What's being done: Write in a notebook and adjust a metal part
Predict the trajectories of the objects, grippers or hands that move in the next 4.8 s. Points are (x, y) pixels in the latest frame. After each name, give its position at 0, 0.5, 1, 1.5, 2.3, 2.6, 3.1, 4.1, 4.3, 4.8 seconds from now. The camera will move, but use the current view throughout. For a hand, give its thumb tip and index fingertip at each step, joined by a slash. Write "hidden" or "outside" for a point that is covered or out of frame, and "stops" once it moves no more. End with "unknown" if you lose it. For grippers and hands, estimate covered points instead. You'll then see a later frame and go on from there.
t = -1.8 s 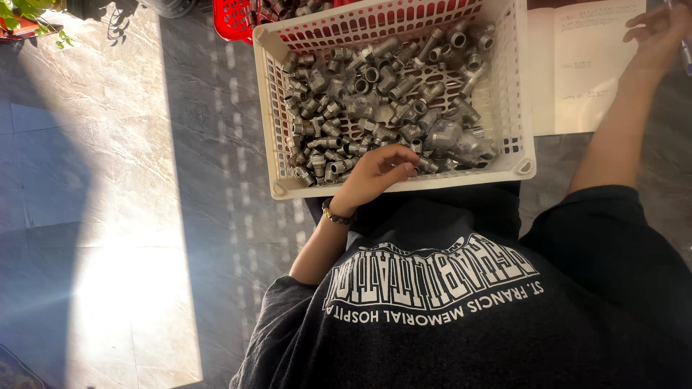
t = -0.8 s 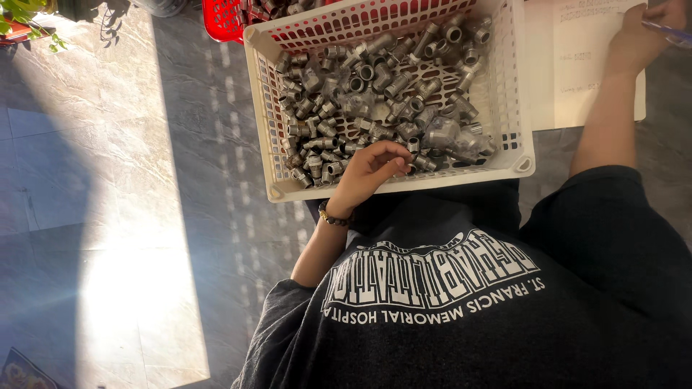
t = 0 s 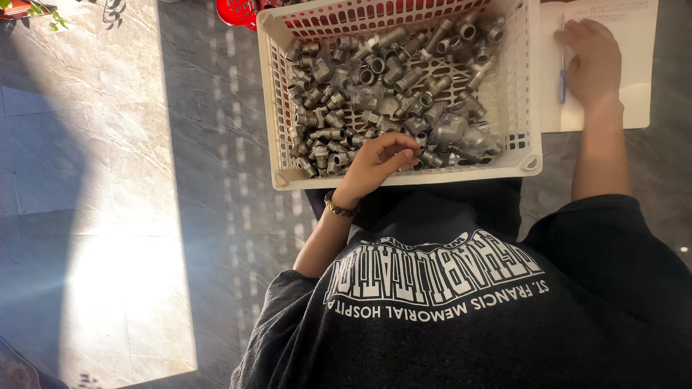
threaded metal pipe fitting: hidden hidden hidden (362, 86) (416, 36) (416, 38) (418, 50) (405, 56) (409, 64) (416, 41)
left hand: (411, 153)/(418, 148) (348, 127)/(355, 117) (328, 138)/(347, 131) (361, 97)/(364, 84) (405, 49)/(410, 24) (406, 49)/(410, 23) (408, 60)/(419, 32) (408, 66)/(411, 41) (416, 72)/(417, 48) (402, 56)/(403, 29)
right hand: (588, 56)/(559, 32) (526, 75)/(514, 69) (463, 140)/(461, 122) (455, 114)/(458, 75) (420, 47)/(422, 23) (420, 48)/(424, 22) (408, 64)/(413, 35) (403, 67)/(407, 43) (409, 69)/(403, 48) (418, 53)/(426, 26)

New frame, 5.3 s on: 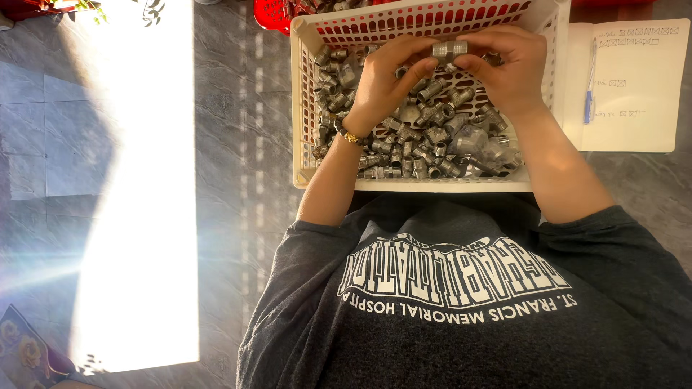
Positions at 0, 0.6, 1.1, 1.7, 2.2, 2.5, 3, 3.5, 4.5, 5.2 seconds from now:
blue pen: (590, 82) (590, 82) (590, 82) (603, 55) (618, 93) (691, 54) outside outside outside (630, 108)
threaded metal pipe fitting: (449, 49) (446, 38) outside hidden hidden hidden hidden hidden hidden hidden
left hand: (433, 63)/(437, 42) (431, 52)/(435, 24) outside outside (416, 97)/(423, 89) (454, 192)/(463, 184) (457, 187)/(462, 181) (457, 189)/(461, 183) (459, 188)/(461, 183) (373, 107)/(377, 99)
right hand: (456, 60)/(459, 39) (454, 52)/(464, 20) (609, 23)/(612, 17) (581, 62)/(602, 59) (631, 79)/(621, 51) (684, 62)/outside outside (681, 38)/outside (671, 22)/(679, 30) (616, 46)/(599, 33)

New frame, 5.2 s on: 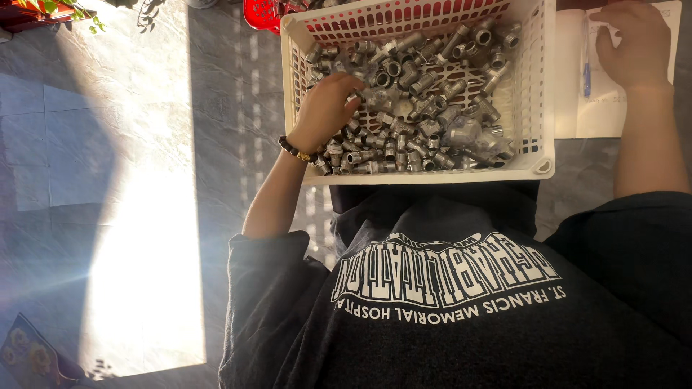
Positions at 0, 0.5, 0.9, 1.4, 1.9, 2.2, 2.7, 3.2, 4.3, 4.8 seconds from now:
threaded metal pipe fitting: hidden (343, 70) (343, 68) (425, 44) (433, 56) (431, 53) (428, 53) (427, 66) (432, 67) (436, 50)
left hand: (361, 99)/(365, 92) (325, 87)/(332, 92) (325, 86)/(328, 93) (413, 51)/(412, 50) (426, 68)/(425, 42) (422, 66)/(422, 41) (420, 68)/(421, 43) (418, 75)/(431, 45) (434, 78)/(433, 44) (420, 64)/(422, 40)
right hand: (605, 28)/(588, 16) (551, 7)/(545, 10) (489, 27)/(485, 23) (425, 75)/(430, 24) (431, 71)/(435, 40) (436, 69)/(441, 41) (435, 67)/(438, 42) (419, 79)/(424, 52) (423, 78)/(423, 55) (438, 63)/(443, 37)

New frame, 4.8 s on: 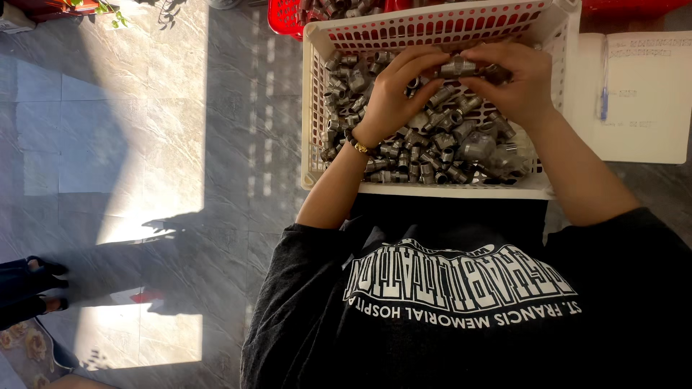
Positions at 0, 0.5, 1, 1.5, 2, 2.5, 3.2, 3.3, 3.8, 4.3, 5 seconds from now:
blue pen: (604, 80) (604, 80) (604, 80) (604, 80) (604, 80) (604, 80) (610, 63) (608, 63) (664, 56) outside outside
threaded metal pipe fitting: (457, 67) (454, 69) (453, 67) (407, 40) hidden hidden hidden hidden hidden hidden hidden
left hand: (441, 80)/(445, 57) (441, 80)/(442, 60) (440, 80)/(444, 57) (402, 51)/(406, 25) outside (401, 5)/outside (462, 184)/(465, 175) stops
right hand: (458, 80)/(466, 55) (463, 76)/(464, 62) (456, 77)/(463, 57) (455, 78)/(455, 65) (450, 90)/(446, 86) (454, 92)/(450, 86) (613, 73)/(632, 67) (609, 73)/(621, 70) (650, 81)/(655, 65) outside outside

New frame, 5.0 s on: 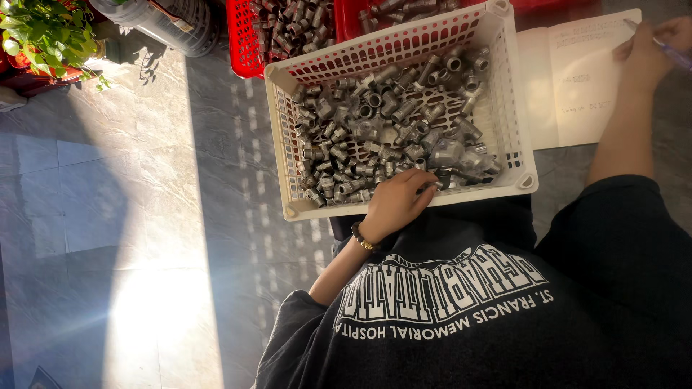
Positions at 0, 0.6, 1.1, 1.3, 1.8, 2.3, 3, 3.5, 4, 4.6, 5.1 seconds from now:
blue pen: (662, 45) (659, 45) (658, 47) (657, 47) (656, 48) (601, 63) (556, 74) (535, 94) stops
left hand: (433, 188)/(435, 180) (435, 190)/(436, 182) (436, 191)/(437, 182) (435, 191)/(436, 182) (434, 190)/(435, 182) (436, 188)/(436, 181) (437, 191)/(437, 182) (361, 117)/(362, 114) (348, 83)/(337, 101) (388, 97)/(382, 84) (387, 104)/(384, 80)
right hand: (646, 17)/(658, 24) (646, 22)/(657, 33) (645, 33)/(655, 35) (642, 31)/(650, 33) (636, 33)/(650, 37) (583, 38)/(585, 27) (554, 55)/(561, 29) (522, 52)/(540, 14) (420, 86)/(417, 58) (395, 97)/(396, 59) (397, 104)/(394, 80)

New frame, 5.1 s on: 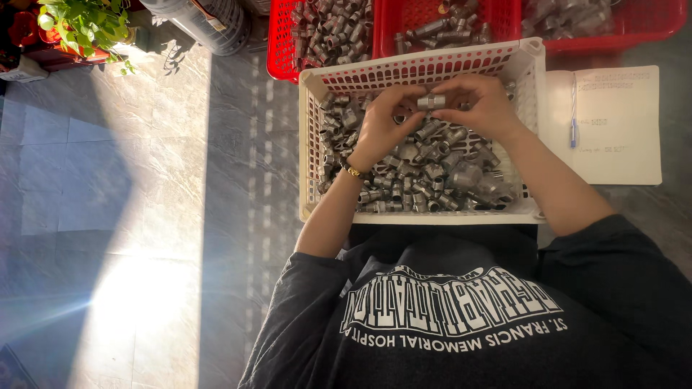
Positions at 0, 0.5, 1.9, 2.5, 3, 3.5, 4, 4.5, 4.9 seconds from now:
threaded metal pipe fitting: (431, 102) (433, 118) (431, 118) (434, 107) (434, 103) (435, 103) (434, 100) (406, 55) (339, 7)
left hand: (423, 114)/(423, 91) (434, 122)/(438, 98) (436, 126)/(436, 107) (428, 119)/(428, 99) (424, 115)/(425, 94) (424, 110)/(425, 103) (425, 114)/(424, 92) (401, 69)/(397, 49) (347, 17)/outside
right hand: (432, 115)/(433, 92) (423, 124)/(424, 106) (430, 124)/(428, 110) (434, 120)/(437, 97) (437, 117)/(440, 96) (440, 108)/(442, 98) (437, 112)/(441, 91) (436, 108)/(438, 81) (433, 110)/(430, 101)

